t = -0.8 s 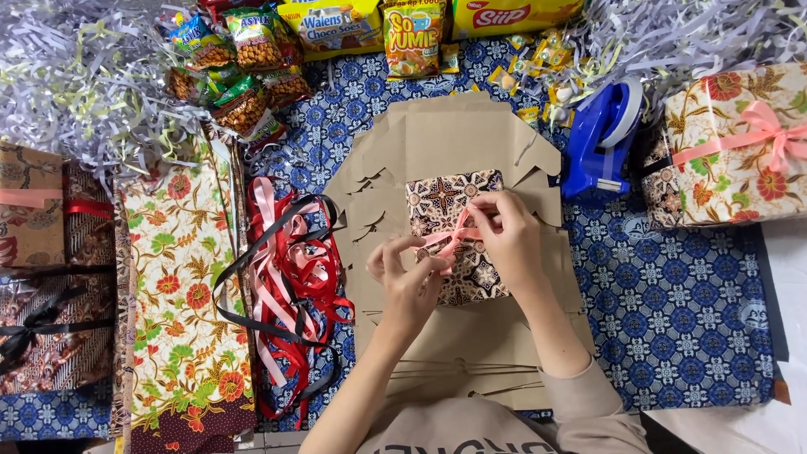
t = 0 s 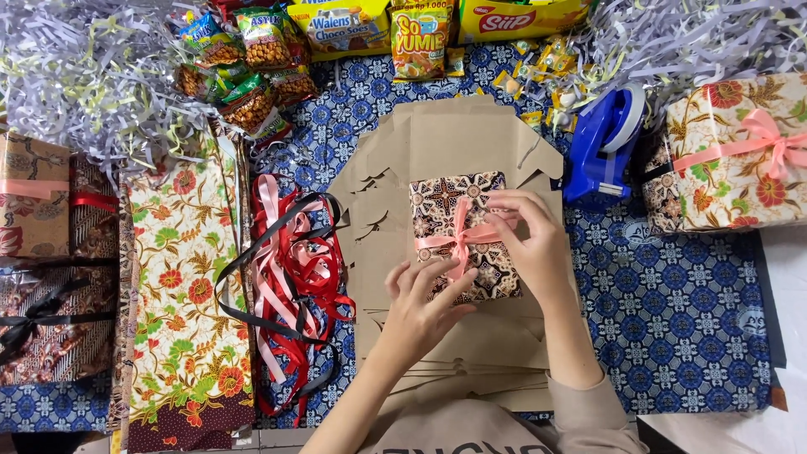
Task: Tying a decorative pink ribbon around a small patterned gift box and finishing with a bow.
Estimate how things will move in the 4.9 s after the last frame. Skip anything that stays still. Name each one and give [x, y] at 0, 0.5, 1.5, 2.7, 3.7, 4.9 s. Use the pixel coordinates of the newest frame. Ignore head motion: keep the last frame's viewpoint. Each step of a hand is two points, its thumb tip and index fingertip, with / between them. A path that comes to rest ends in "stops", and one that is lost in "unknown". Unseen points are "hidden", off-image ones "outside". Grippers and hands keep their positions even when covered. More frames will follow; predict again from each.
left hand: [472, 303]/[473, 275] [494, 317]/[497, 283] [464, 265]/[466, 238] [445, 218]/[434, 219] [444, 213]/[447, 207] [453, 224]/[449, 200]
right hand: [487, 214]/[488, 206] [483, 231]/[484, 227] [514, 225]/[486, 212] [458, 231]/[474, 236] [464, 231]/[469, 222] [471, 238]/[490, 241]

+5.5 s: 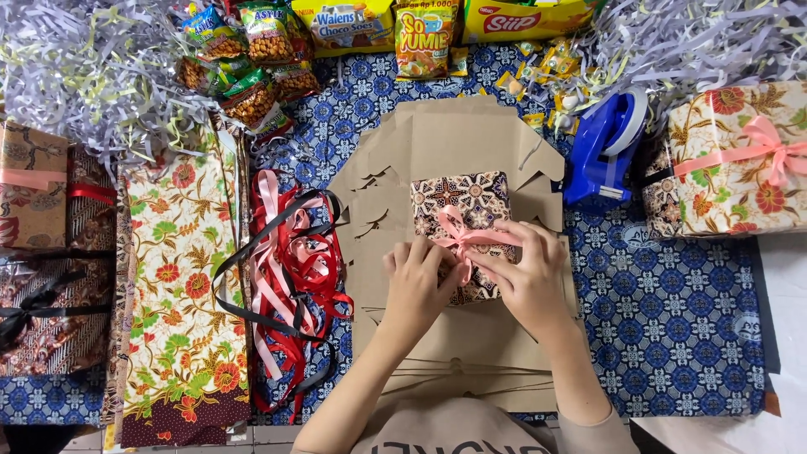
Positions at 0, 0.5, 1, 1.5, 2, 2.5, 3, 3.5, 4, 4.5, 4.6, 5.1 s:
small brown batik-patterned gift box: [463, 237] [463, 237] [463, 237] [463, 237] [465, 238] [477, 229] [535, 261] [675, 338] [737, 314] [755, 308] [751, 305] [755, 279]
pink ribbon bow: [459, 240] [461, 240] [460, 246] [463, 241] [463, 242] [475, 228] [541, 259] [684, 336] [744, 313] [769, 313] [767, 311] [771, 285]
left hand: [463, 268]/[447, 267] [459, 260]/[450, 256] [461, 264]/[440, 240] [443, 282]/[446, 272] [439, 306]/[418, 265] [446, 305]/[436, 265] [456, 279]/[464, 268] [521, 274]/[527, 265] [531, 269]/[538, 260] [536, 267]/[541, 257] stops
right hand: [484, 259]/[469, 256] [499, 260]/[468, 257] [497, 262]/[472, 260] [524, 263]/[512, 251] [507, 296]/[516, 265] [515, 272]/[529, 248] [602, 310]/[602, 279] [734, 402]/[740, 373] [796, 377]/outside [698, 326]/[768, 328] [699, 323]/[761, 324] [701, 302]/[758, 300]

